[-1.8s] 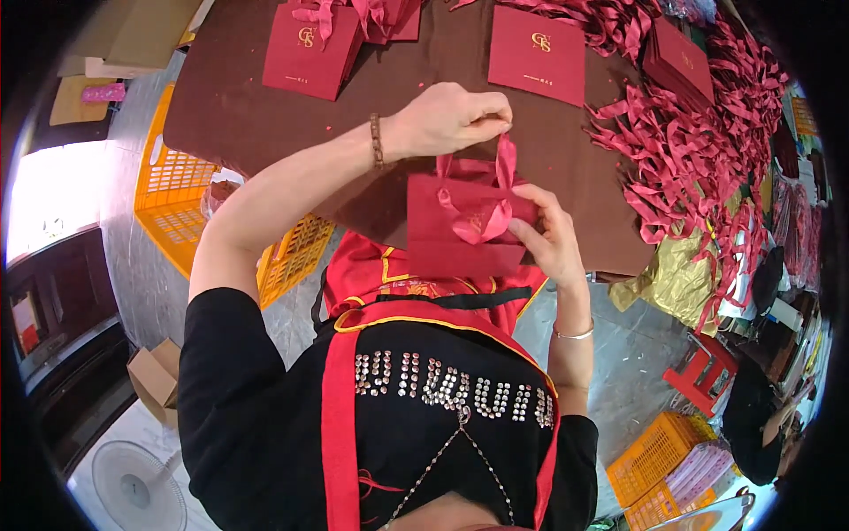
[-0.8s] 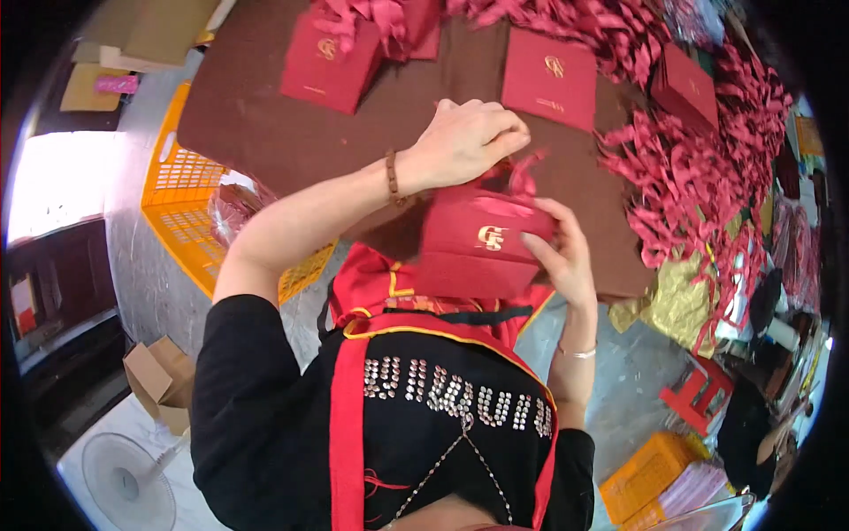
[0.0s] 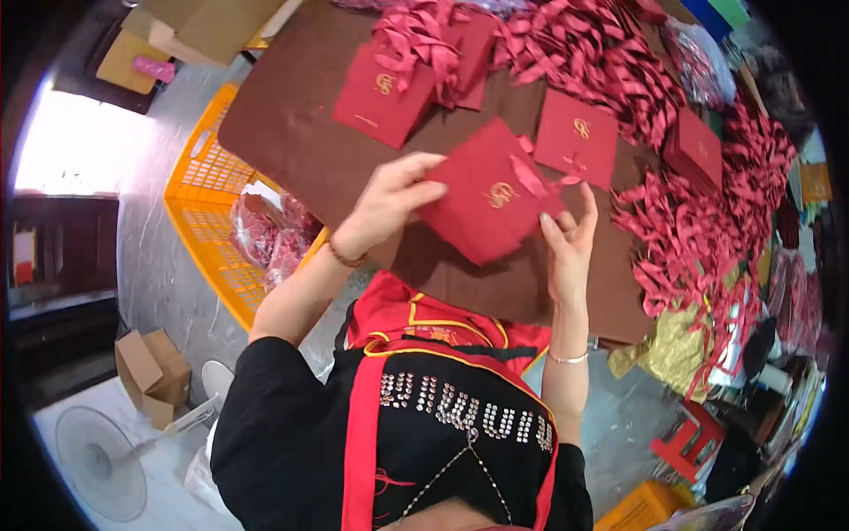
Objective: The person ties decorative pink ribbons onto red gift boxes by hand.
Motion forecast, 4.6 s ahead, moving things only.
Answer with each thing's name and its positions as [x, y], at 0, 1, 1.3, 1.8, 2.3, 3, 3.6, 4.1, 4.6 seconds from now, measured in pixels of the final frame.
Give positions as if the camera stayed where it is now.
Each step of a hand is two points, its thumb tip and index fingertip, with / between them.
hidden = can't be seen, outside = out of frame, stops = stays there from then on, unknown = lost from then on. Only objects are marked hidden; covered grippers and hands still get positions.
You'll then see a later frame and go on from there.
red paper gift bag with gold logo: [488, 194] [391, 131] stops
red paper gift bag with gold logo: [577, 138] [584, 145] [566, 224] [579, 255] [581, 253] [570, 254] [570, 258] [564, 260] [562, 262]
pink satin ribbon: [528, 175] [373, 91] stops
pink satin ribbon: hidden hidden hidden [625, 184] [581, 106] [488, 164] [488, 165] [493, 165] [479, 170]
left hand: [432, 184]/[441, 158] [538, 144]/[528, 126] [523, 208]/[522, 198] [612, 168]/[608, 163] [563, 51]/[585, 33] [542, 200]/[542, 196] [535, 221]/[539, 215] [553, 223]/[557, 216] [563, 224]/[560, 221]
right hand: [548, 219]/[580, 186] [583, 194]/[604, 179] [568, 262]/[582, 244] [588, 289]/[597, 276] [623, 247]/[628, 238] [568, 240]/[588, 219] [575, 239]/[594, 238] [578, 239]/[573, 233] [574, 240]/[568, 230]

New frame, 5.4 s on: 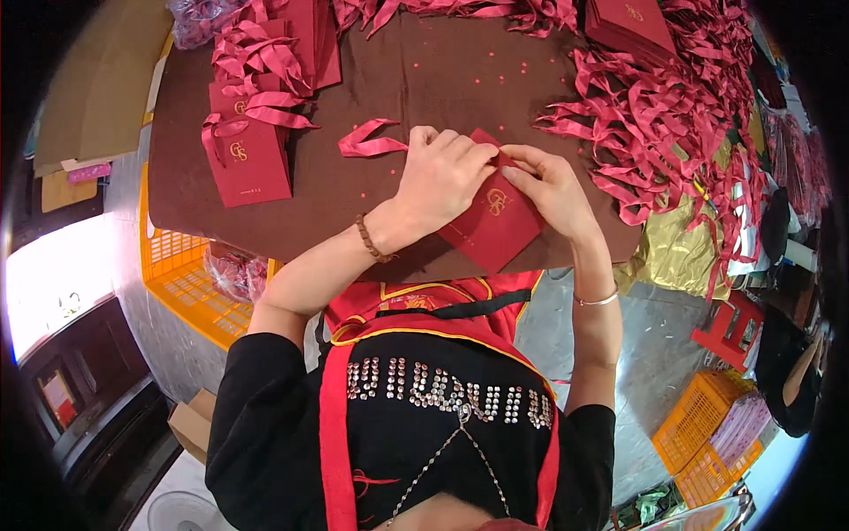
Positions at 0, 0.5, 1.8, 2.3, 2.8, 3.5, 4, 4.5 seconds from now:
red paper gift bag with gold logo: [488, 208] [471, 226] [483, 210] [480, 210] [468, 221] [455, 215] stops
pink satin ribbon: [369, 141] [447, 195] [433, 180] [428, 185] [463, 132] [447, 181] [451, 131] [451, 131]
left hand: [479, 169]/[479, 164] [470, 160]/[469, 159] [420, 115]/[388, 101] [382, 135]/[385, 118] [489, 177]/[486, 173] [469, 159]/[475, 150] [471, 197]/[473, 189] [482, 191]/[476, 188]
right hand: [506, 172]/[499, 152] [491, 196]/[494, 181] [516, 183]/[529, 156] [515, 207]/[531, 172] [502, 206]/[517, 164] [508, 201]/[513, 189] [505, 201]/[510, 190] [504, 200]/[507, 191]

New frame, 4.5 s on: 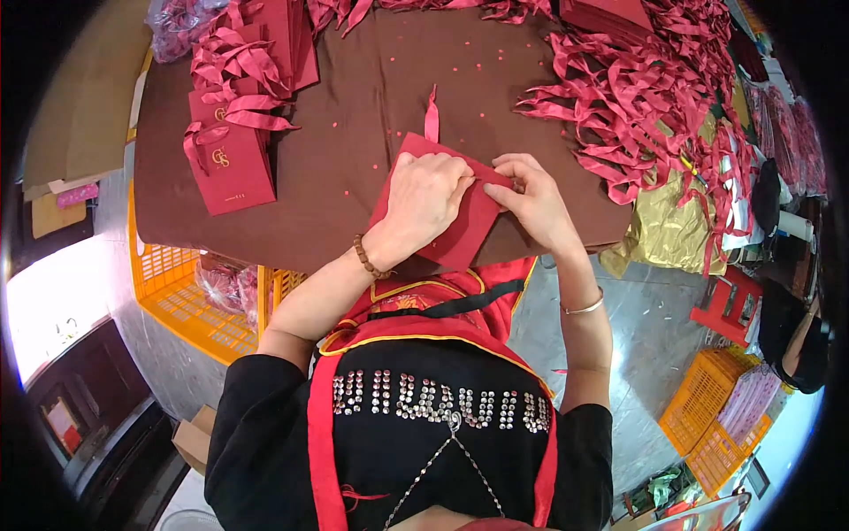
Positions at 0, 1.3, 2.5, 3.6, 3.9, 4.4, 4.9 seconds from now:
red paper gift bag with gold logo: [447, 203] [425, 212] [419, 222] [401, 232] [435, 193] [453, 188] [458, 190]
pink satin ribbon: [431, 122] [438, 241] [435, 236] [424, 200] [482, 180] [412, 121] [412, 121]
left hand: [467, 180]/[461, 178] [459, 183]/[439, 181] [469, 175]/[451, 186] [494, 102]/[470, 115] [448, 61]/[477, 66] [410, 168]/[400, 124] [548, 89]/[543, 88]
right hand: [490, 188]/[492, 179] [475, 196]/[475, 185] [474, 221]/[473, 206] [471, 221]/[467, 205] [515, 202]/[516, 189] [571, 169]/[573, 159] [561, 187]/[563, 180]

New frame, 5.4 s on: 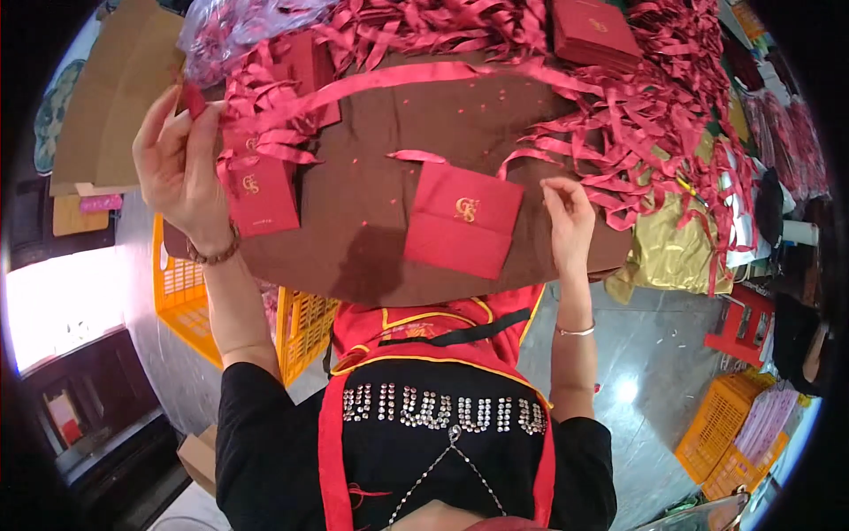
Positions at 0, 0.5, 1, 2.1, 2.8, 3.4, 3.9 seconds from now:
red paper gift bag with gold logo: [463, 220] [454, 221] [455, 233] [458, 238] [457, 244] [454, 246] [442, 246]
pink satin ribbon: [419, 157] [419, 157] [419, 157] [419, 157] [419, 157] [419, 157] [502, 190]
pink satin ribbon: [358, 82] [305, 208] [341, 216] [339, 216] [344, 214] [344, 212] [393, 254]
pink satin ribbon: [537, 72] [486, 88] stops
left hand: [210, 113]/[191, 96] [215, 184]/[215, 172] [427, 202]/[431, 191] [440, 197]/[433, 198] [447, 200]/[440, 202] [442, 197]/[440, 192] [439, 204]/[451, 205]
right hand: [549, 188]/[549, 181] [478, 185]/[477, 171] [459, 201]/[464, 171] [459, 201]/[464, 179] [462, 206]/[463, 188] [461, 209]/[461, 192] [452, 224]/[453, 212]

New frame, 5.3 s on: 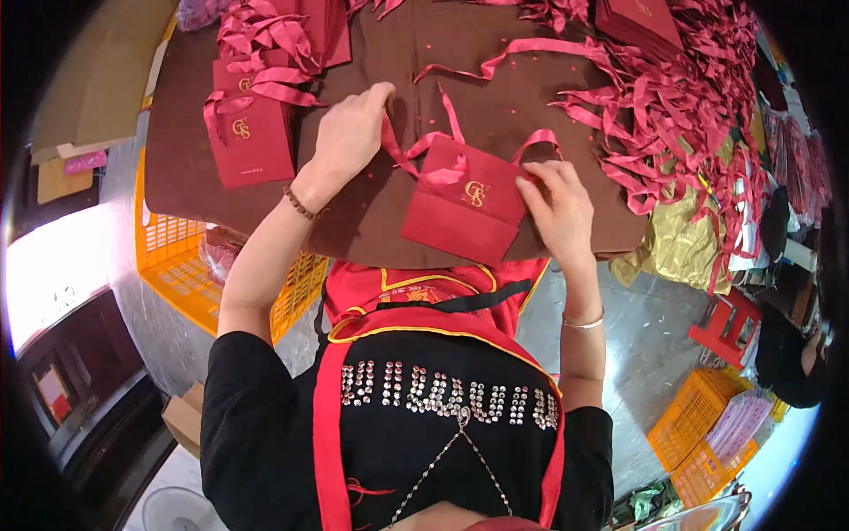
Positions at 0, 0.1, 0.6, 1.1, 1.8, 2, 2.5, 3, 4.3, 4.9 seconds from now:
red paper gift bag with gold logo: [466, 200] [468, 202] [471, 217] [468, 219] [464, 210] [464, 215] [453, 213] [453, 212] [464, 216] [462, 218]
pink satin ribbon: [536, 139] [539, 140] [542, 147] [543, 156] [542, 158] [541, 160] [527, 152] [527, 152] [532, 150] [520, 150]
pink satin ribbon: [410, 166] [409, 159] [450, 117] [451, 119] [455, 119] [454, 121] [438, 119] [437, 117] [470, 196] [426, 207]
left hand: [383, 108]/[385, 90] [385, 102]/[391, 72] [480, 172]/[489, 162] [483, 201]/[486, 194] [471, 185]/[477, 179] [481, 188]/[484, 182] [474, 184]/[471, 183] [473, 183]/[469, 183] [486, 166]/[484, 159] [493, 175]/[486, 181]
right hand: [525, 182]/[532, 165] [516, 190]/[527, 167] [504, 197]/[517, 170] [510, 202]/[522, 179] [512, 195]/[518, 187] [513, 191]/[516, 187] [505, 179]/[502, 182] [503, 180]/[502, 182] [500, 192]/[505, 178] [499, 193]/[505, 179]

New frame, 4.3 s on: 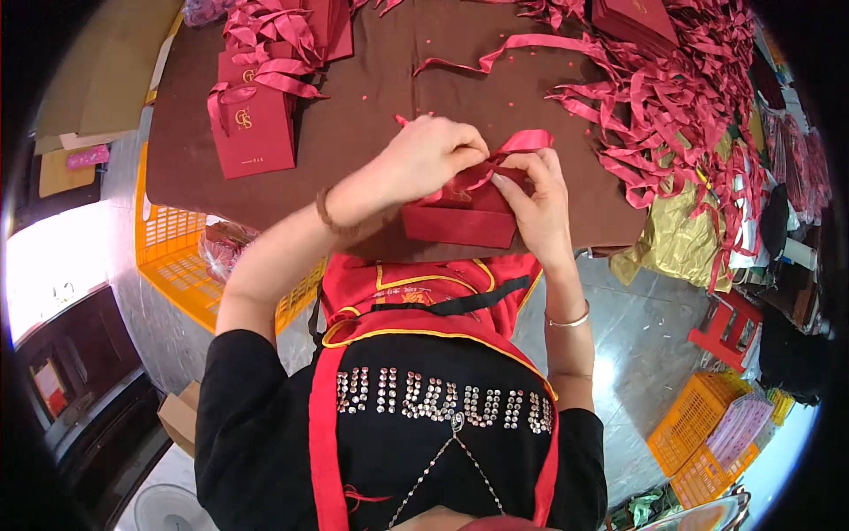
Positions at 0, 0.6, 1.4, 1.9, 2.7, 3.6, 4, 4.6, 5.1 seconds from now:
red paper gift bag with gold logo: [460, 206] [454, 211] [455, 211] [444, 216] [420, 220] [202, 170] [229, 92] [225, 63] [240, 47]
pink satin ribbon: [528, 139] [517, 138] [515, 137] [506, 140] [499, 144] [210, 103] hidden hidden hidden
pink satin ribbon: [467, 185] [423, 197] [466, 203] [456, 216] [447, 173] [232, 126] [246, 62] hidden hidden
pink satin ribbon: [521, 40] [521, 40] [521, 40] [521, 40] [521, 40] [521, 40] [521, 40] [521, 40] [562, 45]
left hand: [482, 155]/[481, 149] [489, 165]/[483, 172] [439, 86]/[443, 90] [468, 127]/[461, 144] [432, 48]/[441, 71] [268, 184]/[254, 165] [300, 118]/[291, 91] [272, 101]/[258, 72] [531, 36]/[540, 22]
right hand: [497, 182]/[502, 168] [496, 183]/[502, 168] [498, 193]/[499, 182] [487, 198]/[488, 191] [481, 202]/[482, 173] [428, 164]/[423, 142] [438, 174]/[433, 158] [499, 182]/[495, 168] [529, 182]/[526, 166]

